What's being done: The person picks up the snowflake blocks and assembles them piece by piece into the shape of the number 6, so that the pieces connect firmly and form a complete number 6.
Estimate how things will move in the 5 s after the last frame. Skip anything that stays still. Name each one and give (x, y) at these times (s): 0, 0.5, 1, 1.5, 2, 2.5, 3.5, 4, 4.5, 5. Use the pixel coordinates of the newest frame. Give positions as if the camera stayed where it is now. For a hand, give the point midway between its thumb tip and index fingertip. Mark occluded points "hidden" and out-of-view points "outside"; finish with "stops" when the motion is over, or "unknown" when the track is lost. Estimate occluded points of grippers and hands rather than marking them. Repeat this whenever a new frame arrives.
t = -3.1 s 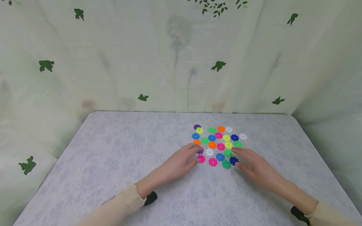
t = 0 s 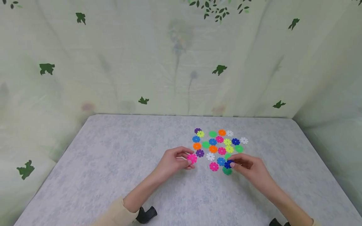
pink snowflake block: (192, 159) (189, 163) (191, 168) (192, 173) (193, 177) (188, 172) (191, 174) stops
dark blue snowflake block: (228, 164) (217, 165) (206, 166) (200, 172) (198, 174) (192, 165) (194, 166) stops
left hand: (187, 157) (184, 161) (187, 165) (189, 170) (191, 171) (186, 168) (187, 169) stops
right hand: (224, 162) (212, 162) (202, 165) (197, 172) (196, 172) (206, 163) (224, 157) (223, 158) (224, 160) (225, 159)

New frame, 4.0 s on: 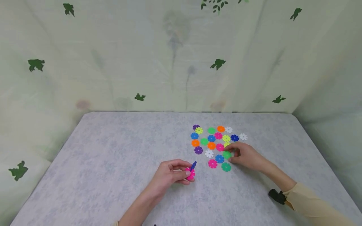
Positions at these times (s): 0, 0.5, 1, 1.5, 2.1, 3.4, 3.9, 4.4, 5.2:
pink snowflake block: (190, 175) (190, 174) (190, 174) (189, 173) (190, 173) (194, 179) (192, 190) (196, 185) (197, 186)
dark blue snowflake block: (193, 166) (193, 166) (193, 166) (192, 165) (193, 165) (199, 174) (195, 182) (194, 178) (193, 177)
light green snowflake block: (227, 154) (229, 157) (229, 158) (226, 157) (216, 161) (205, 167) (199, 173) (194, 171) (192, 168)
left hand: (186, 169) (186, 169) (185, 170) (185, 167) (187, 167) (191, 173) (193, 174) (188, 171) (187, 167)
right hand: (221, 156) (223, 157) (224, 156) (219, 154) (210, 159) (199, 166) (193, 171) (201, 166) (222, 164)

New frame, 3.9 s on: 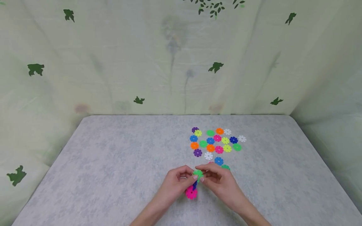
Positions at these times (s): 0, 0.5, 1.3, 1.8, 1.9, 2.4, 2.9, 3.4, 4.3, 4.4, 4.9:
pink snowflake block: (192, 193) (196, 187) (196, 188) (196, 189) (198, 189) (196, 189) (197, 194) (197, 193) (196, 199) (196, 200) (192, 200)
light green snowflake block: (198, 175) (193, 172) (191, 170) (191, 170) (192, 171) (191, 171) (194, 175) (194, 174) (196, 180) stops
teal green snowflake block: (226, 167) (226, 167) (226, 167) (225, 170) (225, 170) (224, 170) (219, 169) (211, 167) (201, 173) (201, 174) (198, 175)
left hand: (193, 176) (188, 173) (187, 170) (186, 169) (185, 169) (186, 170) (188, 173) (189, 172) (191, 177) stops
right hand: (193, 173) (200, 168) (221, 165) (220, 169) (220, 170) (219, 171) (213, 169) (206, 165) (199, 170) (198, 171) (196, 175)

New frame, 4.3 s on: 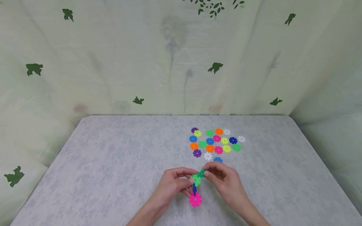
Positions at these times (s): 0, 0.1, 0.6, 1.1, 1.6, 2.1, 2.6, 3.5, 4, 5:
pink snowflake block: (196, 200) (195, 200) (191, 200) (190, 200) (194, 200) (196, 195) (195, 194) (194, 192) (193, 193) (193, 200)
light green snowflake block: (196, 180) (196, 181) (194, 181) (193, 181) (194, 181) (191, 177) (190, 176) (190, 175) (189, 175) (193, 181)
teal green snowflake block: (201, 174) (201, 174) (198, 176) (197, 176) (198, 175) (193, 169) (192, 169) (192, 168) (192, 168) (198, 175)
light blue snowflake block: (218, 159) (218, 159) (218, 159) (218, 159) (218, 159) (218, 159) (218, 159) (218, 164) (215, 165) (204, 169)
left hand: (191, 177) (191, 177) (189, 177) (189, 177) (190, 176) (187, 172) (185, 171) (185, 170) (185, 170) (190, 176)
right hand: (198, 171) (198, 171) (196, 175) (196, 175) (195, 172) (205, 165) (214, 160) (212, 164) (210, 164) (198, 165)

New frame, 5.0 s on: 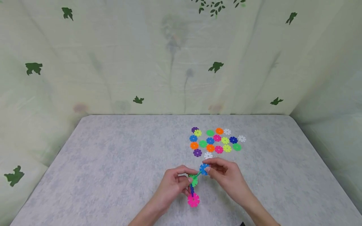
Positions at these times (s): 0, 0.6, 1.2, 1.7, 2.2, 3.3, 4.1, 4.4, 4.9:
pink snowflake block: (193, 200) (194, 201) (203, 209) (204, 201) (204, 198) (208, 203) (207, 210) (208, 210) (210, 207)
dark blue snowflake block: (192, 190) (191, 191) (198, 201) (198, 195) (197, 193) (200, 198) (199, 203) stops
light green snowflake block: (193, 181) (193, 181) (192, 192) (191, 188) (190, 187) (193, 192) (193, 196) stops
teal green snowflake block: (198, 175) (196, 176) (195, 182) (191, 179) (189, 179) (191, 183) (193, 186) stops
light blue snowflake block: (204, 169) (202, 170) (196, 175) (192, 171) (189, 170) (191, 175) (193, 178) stops
pink snowflake block: (211, 166) (211, 166) (211, 166) (211, 166) (211, 167) (208, 168) (200, 171) stops
left hand: (190, 176) (189, 174) (191, 176) (186, 173) (183, 168) (187, 172) (188, 174) stops
right hand: (199, 165) (197, 167) (193, 171) (207, 163) (206, 166) (202, 166) (196, 168) stops

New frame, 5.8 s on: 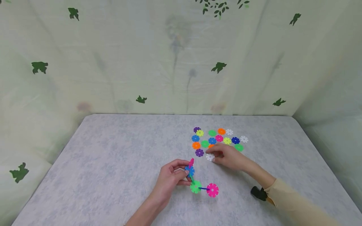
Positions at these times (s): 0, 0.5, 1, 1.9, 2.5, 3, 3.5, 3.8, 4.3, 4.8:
pink snowflake block: (213, 190) (213, 192) (208, 198) (208, 209) (205, 209) (208, 210) (217, 206) (220, 191) (219, 196) (221, 200)
dark blue snowflake block: (204, 189) (205, 190) (200, 194) (201, 203) (197, 204) (200, 205) (210, 205) (213, 194) (212, 197) (213, 202)
light green snowflake block: (196, 187) (196, 188) (193, 190) (194, 197) (190, 197) (193, 198) (200, 203) (205, 196) (203, 197) (205, 202)
teal green snowflake block: (192, 179) (192, 180) (190, 181) (193, 187) (190, 188) (192, 189) (196, 196) (199, 191) (198, 192) (199, 196)
light blue snowflake block: (189, 171) (190, 172) (189, 173) (194, 179) (191, 179) (192, 181) (191, 188) (193, 185) (193, 186) (194, 189)
pink snowflake block: (191, 163) (192, 164) (192, 166) (199, 173) (197, 174) (197, 174) (193, 179) (190, 177) (193, 178) (192, 180)
white snowflake block: (210, 156) (211, 159) (211, 163) (204, 167) (202, 170) (201, 168) (194, 171) (191, 169) (193, 170) (193, 172)
left hand: (185, 168) (185, 168) (186, 167) (192, 175) (189, 176) (189, 171) (189, 172) (187, 169) stops
right hand: (204, 157) (205, 159) (205, 161) (199, 163) (196, 167) (195, 165) (192, 169) (200, 163) (213, 152) (216, 149)

